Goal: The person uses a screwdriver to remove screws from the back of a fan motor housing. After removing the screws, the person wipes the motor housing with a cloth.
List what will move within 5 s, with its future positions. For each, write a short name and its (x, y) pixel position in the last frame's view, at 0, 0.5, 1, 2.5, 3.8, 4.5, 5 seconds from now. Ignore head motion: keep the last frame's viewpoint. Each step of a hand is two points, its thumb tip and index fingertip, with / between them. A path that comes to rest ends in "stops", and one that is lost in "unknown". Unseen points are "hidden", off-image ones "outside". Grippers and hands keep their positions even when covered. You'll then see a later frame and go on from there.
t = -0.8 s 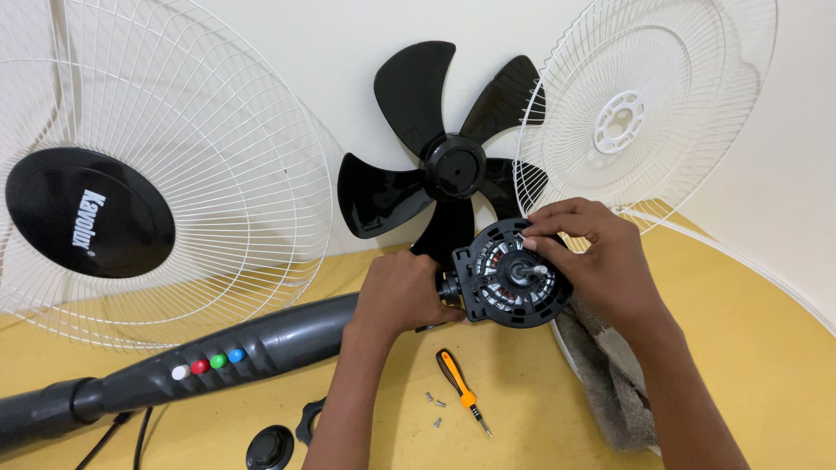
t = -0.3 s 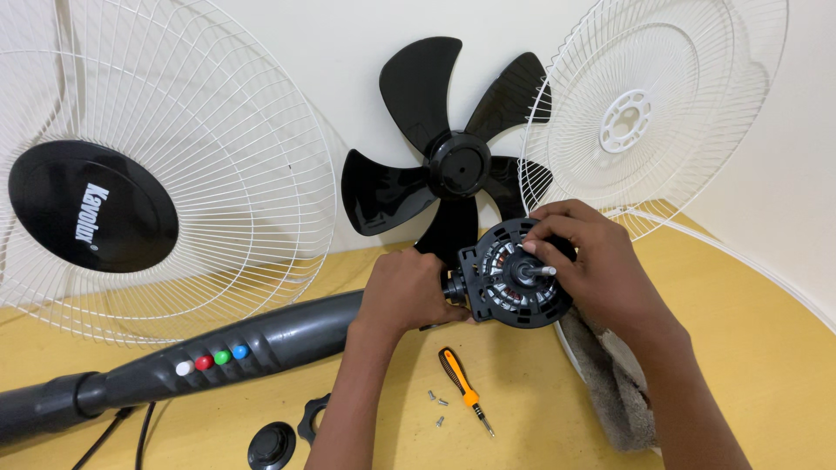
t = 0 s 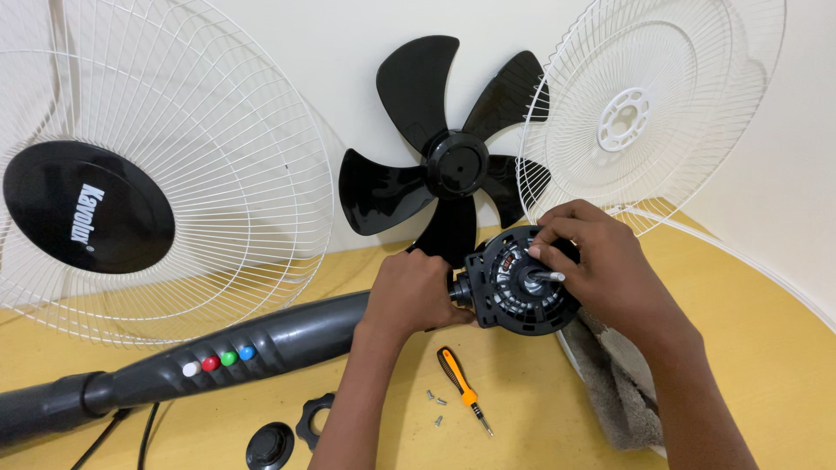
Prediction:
left hand: (475, 325)/(441, 286) (484, 330)/(440, 297) (487, 329)/(440, 298) (482, 326)/(440, 298) (486, 322)/(441, 295) (471, 309)/(443, 292) (472, 313)/(442, 292)
right hand: (533, 251)/(539, 244) (537, 249)/(547, 249) (541, 252)/(550, 254) (541, 248)/(540, 230) (543, 251)/(545, 228) (540, 253)/(538, 232) (542, 248)/(538, 230)

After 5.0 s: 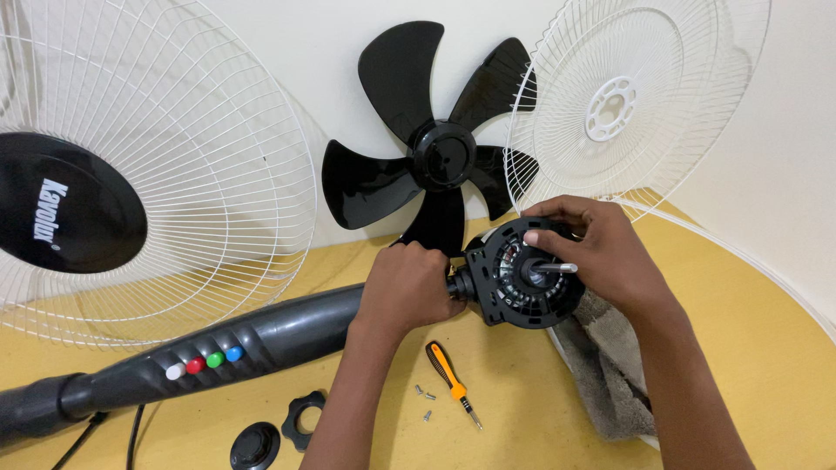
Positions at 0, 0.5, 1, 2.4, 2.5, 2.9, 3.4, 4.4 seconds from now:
orange and black screwdriver: (452, 383) (452, 383) (452, 383) (452, 383) (452, 383) (437, 357) (464, 360) (567, 220)
left hand: (460, 306)/(429, 286) (480, 324)/(428, 289) (481, 325)/(429, 290) (482, 330)/(423, 292) (480, 328)/(424, 289) (480, 330)/(422, 289) (472, 316)/(427, 286) (476, 331)/(422, 294)
right hand: (529, 239)/(525, 221) (535, 230)/(531, 215) (530, 246)/(529, 222) (590, 185)/(576, 191) (587, 214)/(580, 228) (436, 386)/(446, 368) (489, 397)/(480, 357) (553, 235)/(558, 223)

